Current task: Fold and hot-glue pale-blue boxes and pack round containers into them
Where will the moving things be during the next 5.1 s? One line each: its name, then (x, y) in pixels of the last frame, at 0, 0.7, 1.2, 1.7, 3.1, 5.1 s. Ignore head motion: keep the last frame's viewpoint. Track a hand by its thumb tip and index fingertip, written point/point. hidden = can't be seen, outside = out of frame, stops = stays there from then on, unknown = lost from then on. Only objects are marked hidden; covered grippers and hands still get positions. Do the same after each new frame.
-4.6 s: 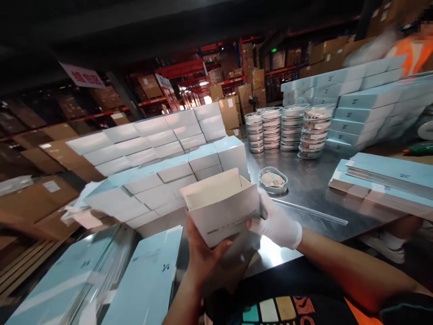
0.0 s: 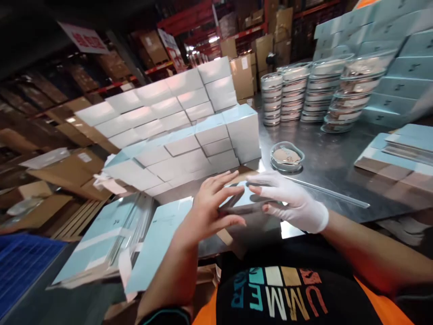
pale-blue box: (247, 215) (213, 171) (240, 198) (239, 196) (235, 214) (236, 208)
round clear container: (287, 157) (294, 154) (274, 169) (258, 161) hidden hidden
left hand: (252, 221)/(251, 191) (213, 195)/(199, 187) (231, 219)/(214, 204) (230, 224)/(217, 207) (217, 216)/(212, 204) (227, 211)/(222, 201)
right hand: (264, 213)/(248, 192) (300, 150)/(301, 153) (296, 156)/(297, 150) (280, 146)/(293, 138) unknown

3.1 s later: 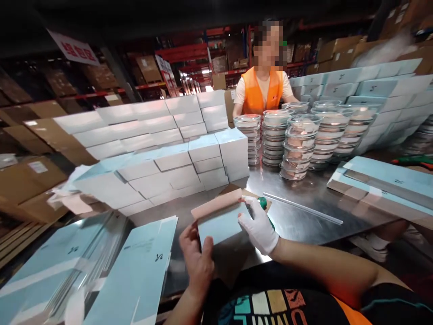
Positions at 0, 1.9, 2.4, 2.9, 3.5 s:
green hot glue gun: (264, 206) hidden (261, 201) (246, 203) (224, 206)
left hand: (206, 236)/(200, 223) (218, 230)/(212, 219) (206, 226)/(201, 217) (212, 229)/(209, 219) (215, 241)/(215, 230)

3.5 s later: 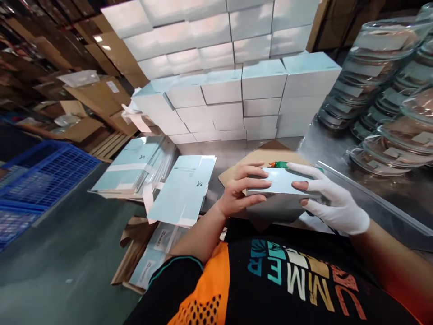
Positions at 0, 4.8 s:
pale-blue box: (277, 191) (152, 58)
pale-blue box: (184, 189) (169, 150)
left hand: (268, 200)/(266, 187) (149, 144)/(147, 149)
right hand: (300, 199)/(294, 188) (291, 197)/(283, 194)

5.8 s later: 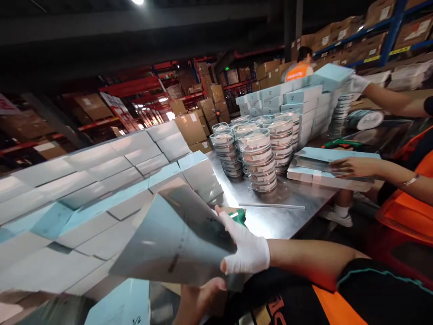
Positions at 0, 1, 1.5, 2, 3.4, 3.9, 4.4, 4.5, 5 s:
pale-blue box: (179, 242) (196, 277) (199, 256) (201, 242) (171, 270) (191, 244) (192, 251) (198, 258) (203, 255)
green hot glue gun: (237, 217) (237, 217) (237, 217) (237, 217) (224, 210) (212, 240) (225, 205) (227, 200) (231, 228)
right hand: (216, 256)/(217, 200) (241, 247)/(235, 263) unknown

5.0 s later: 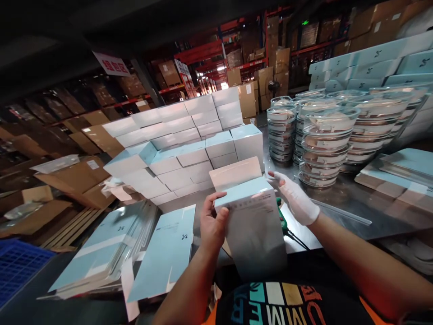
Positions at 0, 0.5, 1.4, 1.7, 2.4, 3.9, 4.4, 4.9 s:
pale-blue box: (249, 221) (255, 226) (241, 192) (164, 169) (239, 193) (259, 210) (254, 217) hidden
round clear container: (329, 120) (329, 120) (329, 120) (325, 129) (325, 122) (323, 190) (255, 198) (244, 202)
left hand: (226, 207)/(223, 197) (239, 216)/(238, 203) (222, 205)/(199, 168) (189, 203)/(184, 189) (234, 218)/(217, 202) (259, 232)/(241, 208) (250, 242)/(238, 217) unknown
right hand: (271, 182)/(265, 180) (269, 210)/(263, 200) (296, 170)/(290, 139) (344, 129)/(345, 120) (337, 104)/(331, 109) (308, 176)/(327, 180) (279, 203)/(277, 172) (253, 212)/(244, 204)

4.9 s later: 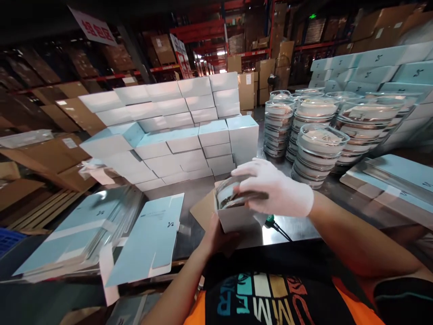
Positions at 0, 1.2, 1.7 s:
green hot glue gun: (270, 220) (258, 197) (263, 181)
right hand: (244, 202)/(235, 194) (261, 196)/(264, 197) (266, 199)/(264, 189)

